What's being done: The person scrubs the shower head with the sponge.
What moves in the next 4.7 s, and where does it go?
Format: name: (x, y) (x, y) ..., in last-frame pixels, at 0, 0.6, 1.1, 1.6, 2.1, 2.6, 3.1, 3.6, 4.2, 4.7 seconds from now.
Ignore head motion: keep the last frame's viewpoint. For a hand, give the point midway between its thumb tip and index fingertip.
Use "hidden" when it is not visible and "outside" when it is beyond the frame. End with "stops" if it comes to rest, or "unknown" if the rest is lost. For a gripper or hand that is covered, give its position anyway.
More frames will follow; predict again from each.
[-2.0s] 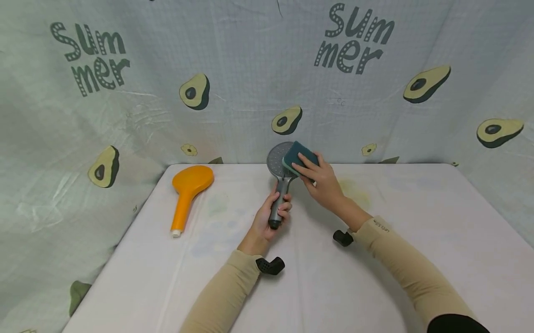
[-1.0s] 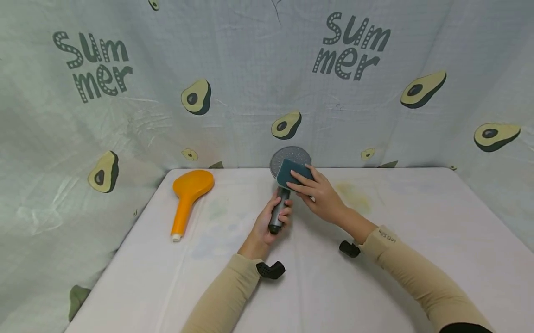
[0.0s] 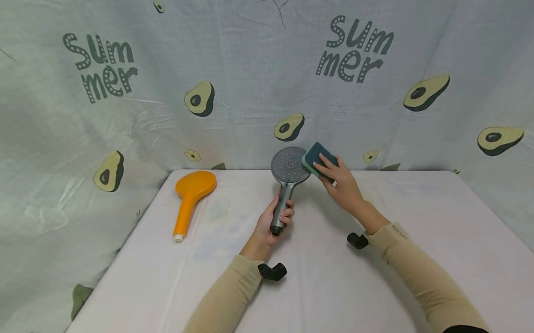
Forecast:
gray shower head: (288, 183) (282, 184) (278, 185) (275, 189) (271, 187) (266, 188) (266, 190) (264, 191) (268, 191) (269, 190)
teal and green sponge: (320, 161) (317, 167) (310, 174) (306, 180) (298, 189) (300, 189) (299, 192) (303, 196) (294, 193) (306, 196)
left hand: (277, 190) (279, 192) (280, 193) (284, 196) (278, 194) (265, 189) (265, 191) (264, 191) (270, 192) (270, 191)
right hand: (312, 173) (311, 176) (304, 183) (300, 189) (294, 200) (296, 202) (295, 205) (299, 209) (292, 203) (301, 199)

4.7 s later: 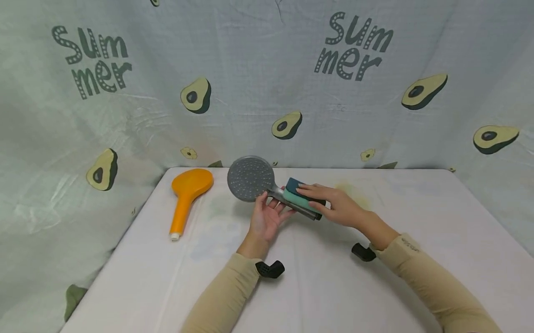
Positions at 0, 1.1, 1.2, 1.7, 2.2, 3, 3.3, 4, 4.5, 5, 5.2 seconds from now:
teal and green sponge: (304, 195) (298, 198) (298, 202) (311, 205) (286, 193) (312, 194) (295, 189) (312, 196) (287, 191) (299, 198) (286, 192)
left hand: (267, 190) (260, 189) (260, 189) (256, 189) (264, 190) (260, 188) (269, 189) (257, 188) stops
right hand: (299, 198) (296, 214) (295, 217) (309, 219) (284, 207) (309, 205) (293, 203) (309, 210) (284, 204) (297, 211) (285, 204)

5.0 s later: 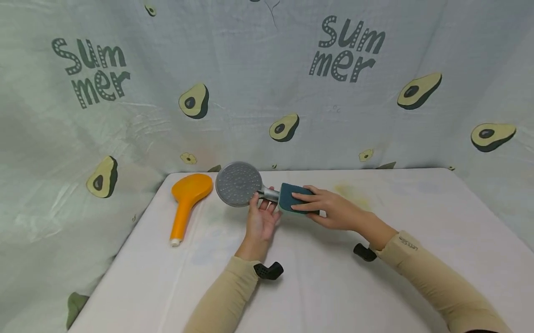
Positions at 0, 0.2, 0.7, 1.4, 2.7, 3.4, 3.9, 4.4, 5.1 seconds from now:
teal and green sponge: (298, 199) (285, 193) (300, 193) (285, 192) (305, 193) (304, 193) (308, 189) (305, 197) (303, 200)
right hand: (296, 212) (284, 206) (297, 206) (282, 201) (305, 201) (304, 202) (307, 200) (306, 208) (302, 212)

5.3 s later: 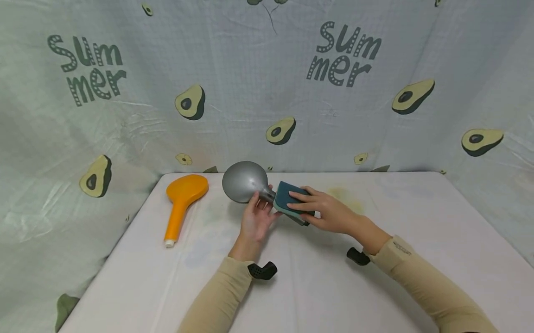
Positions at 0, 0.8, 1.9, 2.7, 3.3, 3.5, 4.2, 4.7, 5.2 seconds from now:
teal and green sponge: (293, 200) (300, 204) (291, 196) (281, 204) (298, 202) (291, 195) stops
right hand: (291, 213) (298, 208) (286, 213) (278, 219) (297, 212) (289, 207) (294, 201) (292, 197) (292, 204)

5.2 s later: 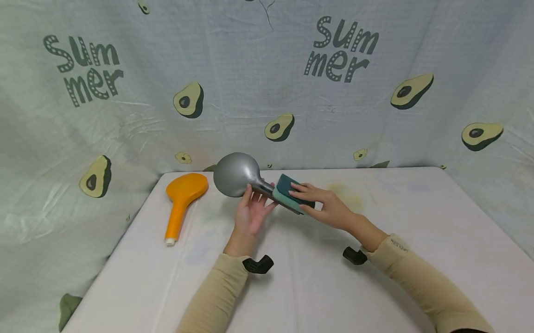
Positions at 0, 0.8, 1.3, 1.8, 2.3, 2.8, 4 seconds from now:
gray shower head: (254, 182) (247, 182) (259, 184) (252, 182) (257, 184) (241, 181) (244, 181)
teal and green sponge: (293, 193) (288, 192) (283, 187) (301, 195) (284, 191) (287, 189) (295, 185)
left hand: (249, 182) (242, 180) (258, 183) (248, 179) (252, 182) (236, 178) (240, 178)
right hand: (291, 201) (285, 207) (284, 195) (300, 193) (283, 194) (286, 203) (294, 196)

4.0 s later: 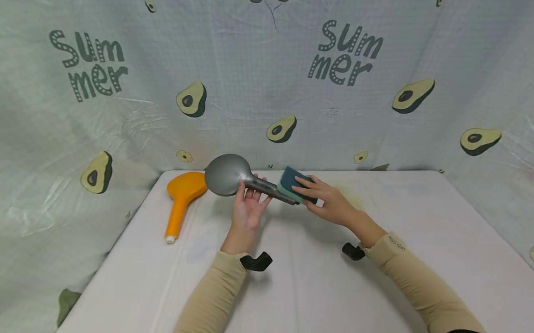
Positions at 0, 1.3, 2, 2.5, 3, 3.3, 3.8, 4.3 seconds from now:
gray shower head: (246, 180) (252, 186) (265, 192) (275, 197) (277, 201) (280, 201) (283, 202) (288, 202)
teal and green sponge: (297, 186) (315, 185) (327, 180) (345, 177) (363, 177) (372, 177) (382, 179) (395, 183)
left hand: (242, 178) (253, 183) (269, 196) (274, 200) (274, 206) (274, 206) (277, 205) (282, 205)
right hand: (296, 196) (311, 198) (320, 188) (336, 183) (354, 181) (363, 180) (372, 181) (385, 182)

